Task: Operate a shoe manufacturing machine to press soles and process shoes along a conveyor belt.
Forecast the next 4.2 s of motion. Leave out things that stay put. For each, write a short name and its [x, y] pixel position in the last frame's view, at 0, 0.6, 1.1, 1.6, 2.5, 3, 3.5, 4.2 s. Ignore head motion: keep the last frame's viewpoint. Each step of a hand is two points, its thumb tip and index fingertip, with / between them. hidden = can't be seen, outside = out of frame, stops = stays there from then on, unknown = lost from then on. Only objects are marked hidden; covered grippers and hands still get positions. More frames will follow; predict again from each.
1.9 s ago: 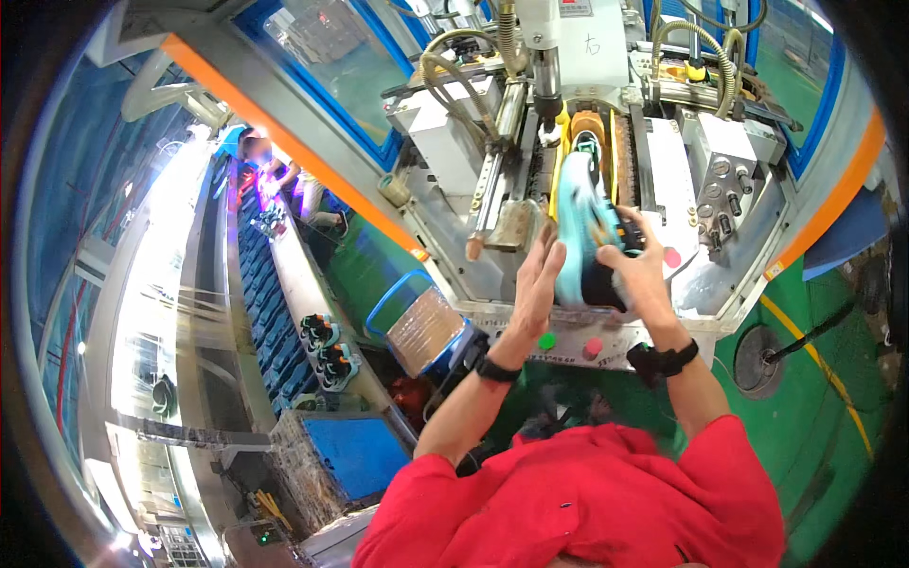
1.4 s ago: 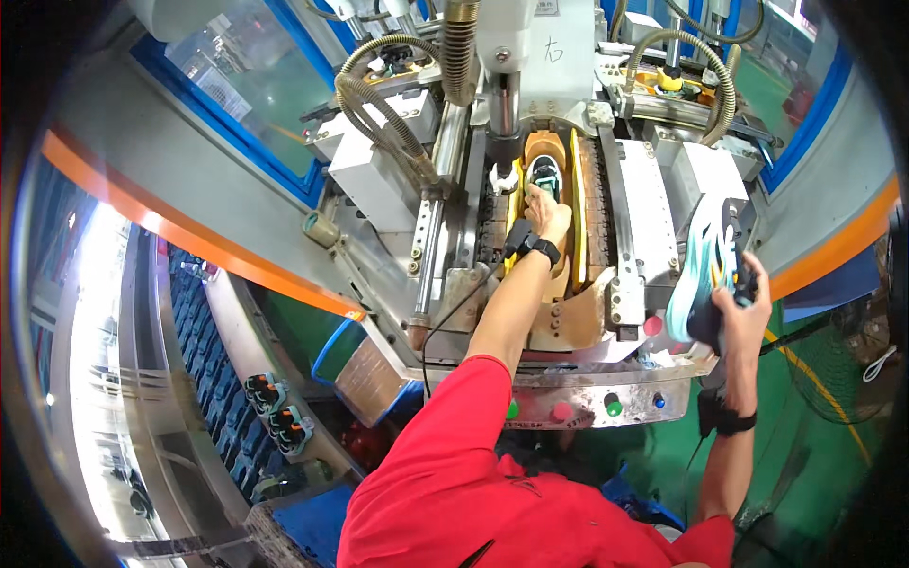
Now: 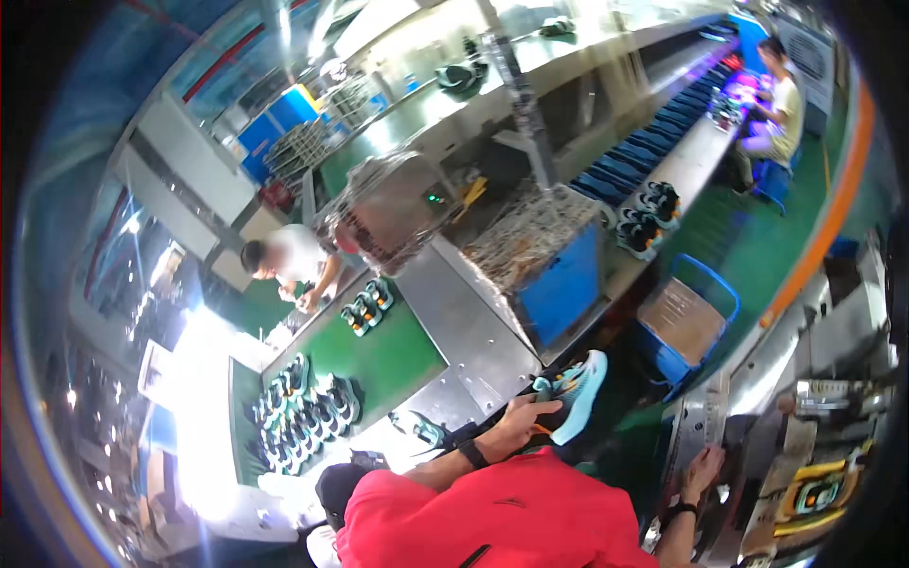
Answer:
black and turquoise sneaker: [571, 393] [417, 373] [406, 372] [400, 355] stops
black and turquoise sneaker: hidden hidden hidden hidden [365, 141] [358, 156] [571, 131] outside
left hand: [561, 403]/[560, 401] [415, 374]/[408, 379] [413, 377]/[400, 383] [444, 350]/[429, 333] [575, 277]/[564, 249] [559, 285]/[553, 261] [482, 197]/[547, 190] outside/[760, 548]
right hand: [704, 452]/[707, 449] [717, 415]/[720, 423] [718, 480]/[715, 491] [717, 459]/[720, 462] [400, 111]/[372, 117] [360, 154]/[347, 146] [554, 37]/[569, 35] outside

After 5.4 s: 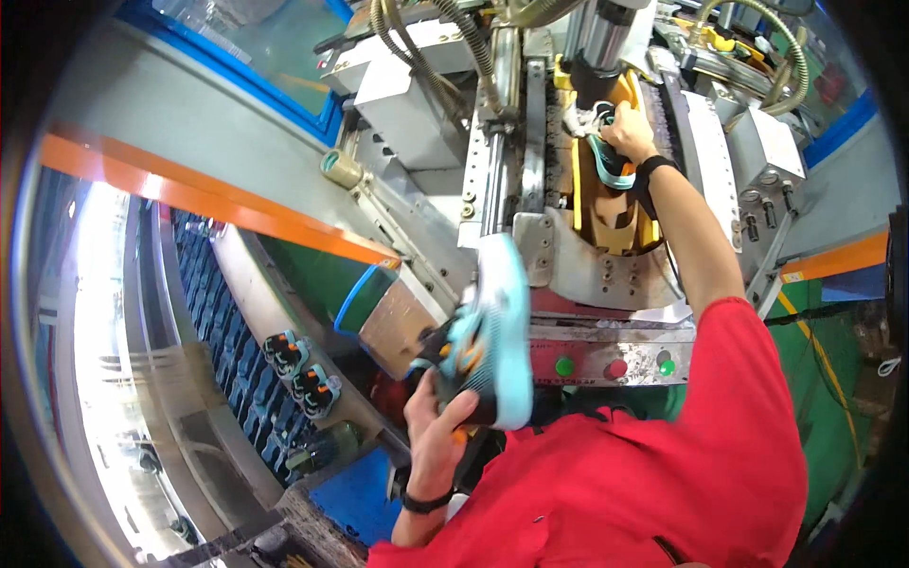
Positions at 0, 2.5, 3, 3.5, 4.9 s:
black and turquoise sneaker: [480, 341] [482, 550] [477, 567] outside hidden
black and turquoise sneaker: [608, 146] hidden hidden hidden [671, 184]
left hand: [471, 393]/[457, 354] [480, 559]/[485, 556] [480, 567]/outside outside [644, 293]/[616, 253]

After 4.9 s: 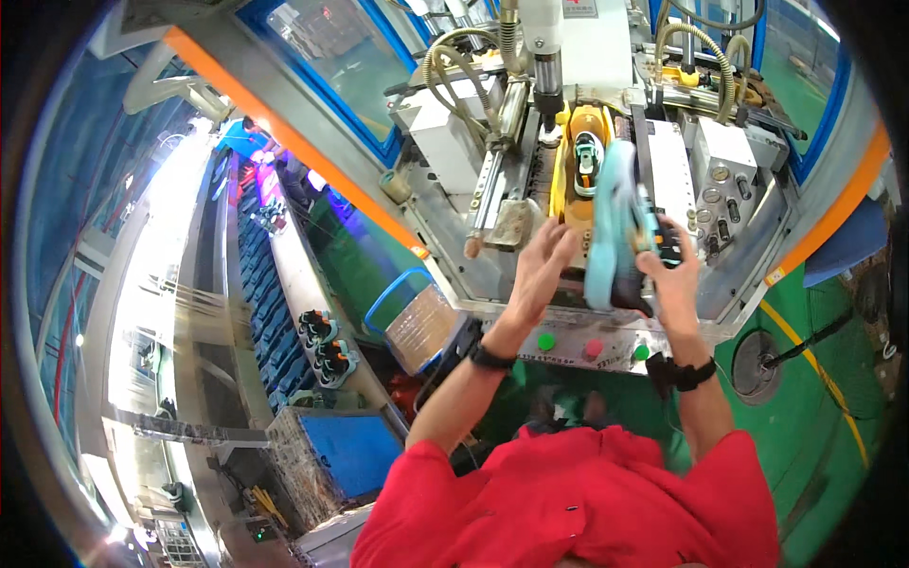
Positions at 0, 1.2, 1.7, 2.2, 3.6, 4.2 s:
black and turquoise sneaker: [587, 160] [417, 284] [440, 339] [450, 361] outside outside
black and turquoise sneaker: [625, 230] [601, 171] stops
left hand: [570, 233]/[562, 222] [417, 339]/[419, 330] [421, 380]/[429, 376] [436, 398]/[441, 396] outside [410, 539]/[411, 537]
right hand: [641, 257]/[654, 223] [588, 152]/[600, 142] [526, 319]/[527, 313] [525, 338]/[527, 329] [175, 470]/[170, 490] [176, 502]/[165, 506]

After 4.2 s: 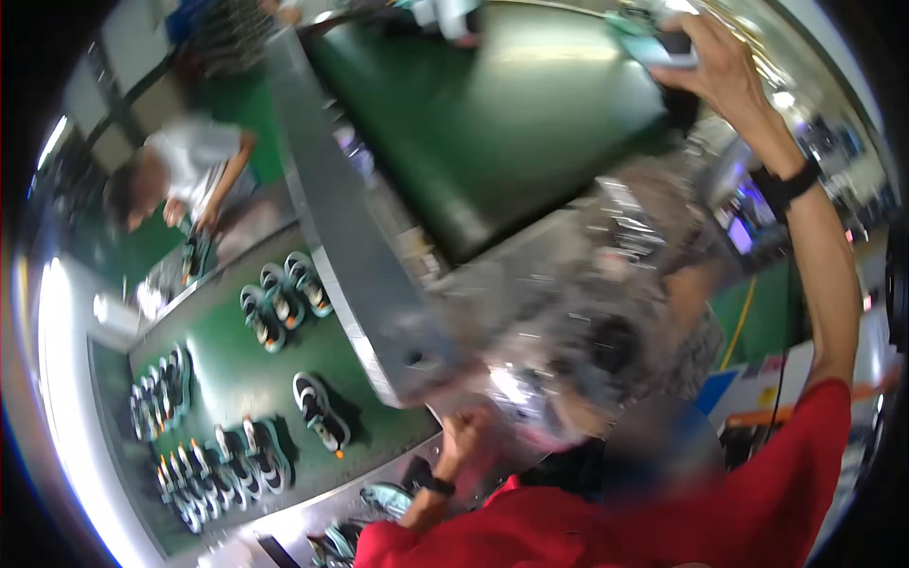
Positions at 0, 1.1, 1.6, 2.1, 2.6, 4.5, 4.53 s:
black and turquoise sneaker: [713, 535] [713, 535] [716, 539] [705, 540] [676, 471] [325, 404] [328, 398]
black and turquoise sneaker: [656, 43] outside outside [722, 561] [743, 542] stops
left hand: [472, 421]/[472, 419] outside/[732, 549] [715, 554]/[727, 535] [731, 541]/[725, 534] [688, 497]/[683, 483] [353, 417]/[322, 412] [352, 416]/[320, 410]
right hand: [665, 54]/[668, 21] outside outside [728, 560]/[726, 566] [731, 538]/[732, 538] outside outside

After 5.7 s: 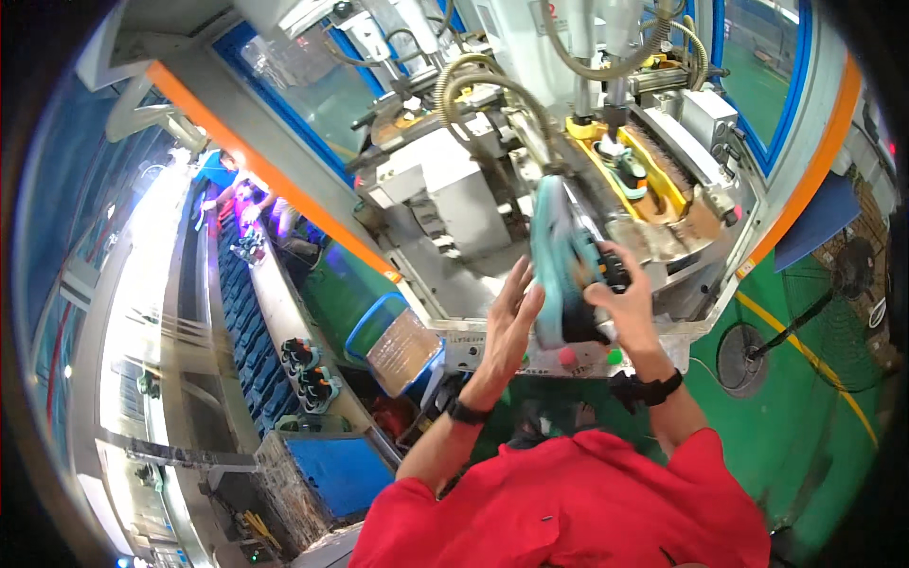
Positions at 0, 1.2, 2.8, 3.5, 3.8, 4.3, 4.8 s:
black and turquoise sneaker: [623, 168] [380, 282] [434, 484] outside outside outside hidden
black and turquoise sneaker: [571, 266] [559, 168] [574, 148] hidden hidden hidden hidden
black and turquoise sneaker: hidden hidden hidden [162, 491] [162, 491] [159, 500] [163, 525]
left hand: [539, 286]/[522, 261] [389, 357]/[389, 343] [450, 484]/[455, 477] outside outside outside/[405, 565] [220, 567]/[208, 517]
right hand: [585, 291]/[598, 246] [560, 155]/[569, 145] [520, 342]/[516, 332] [150, 436]/[140, 426] [142, 458]/[131, 441] [155, 500]/[136, 498] [145, 532]/[136, 513]

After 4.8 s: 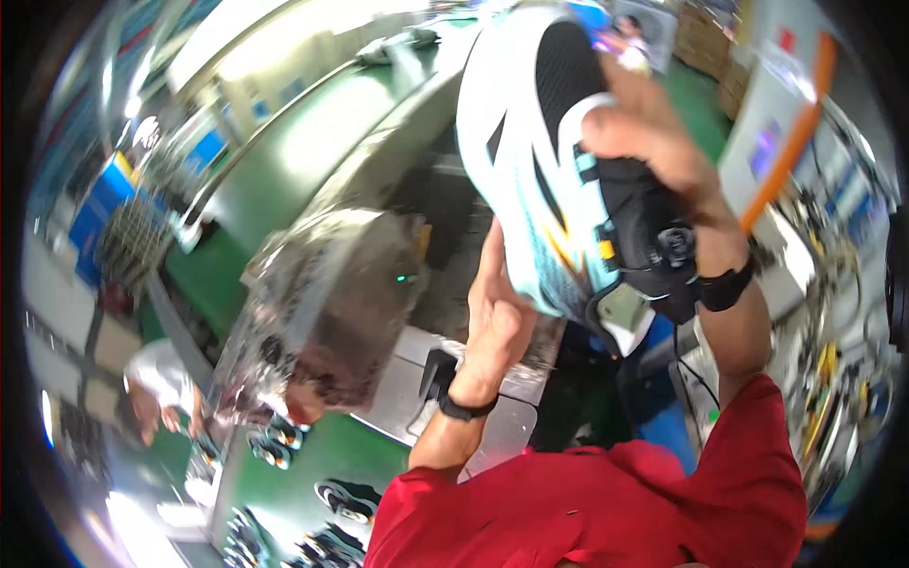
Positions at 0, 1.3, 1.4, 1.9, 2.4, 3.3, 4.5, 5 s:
black and turquoise sneaker: hidden [802, 378] [805, 387] [760, 346] [729, 373] [708, 409] [344, 458] [340, 480]
black and turquoise sneaker: [568, 170] [820, 463] [824, 445] [796, 382] [809, 381] [809, 381] hidden hidden
left hand: [515, 311]/[519, 228] [794, 387]/[793, 376] [801, 392]/[798, 389] [743, 362]/[734, 352] [710, 384]/[701, 379] [687, 430]/[678, 420] [376, 496]/[362, 508] [368, 486]/[345, 496]
right hand: [567, 125]/[534, 84] [822, 467]/[829, 467] [830, 446]/[833, 447] [801, 377]/[808, 382] [709, 408]/[715, 404] [689, 410]/[693, 404] unknown

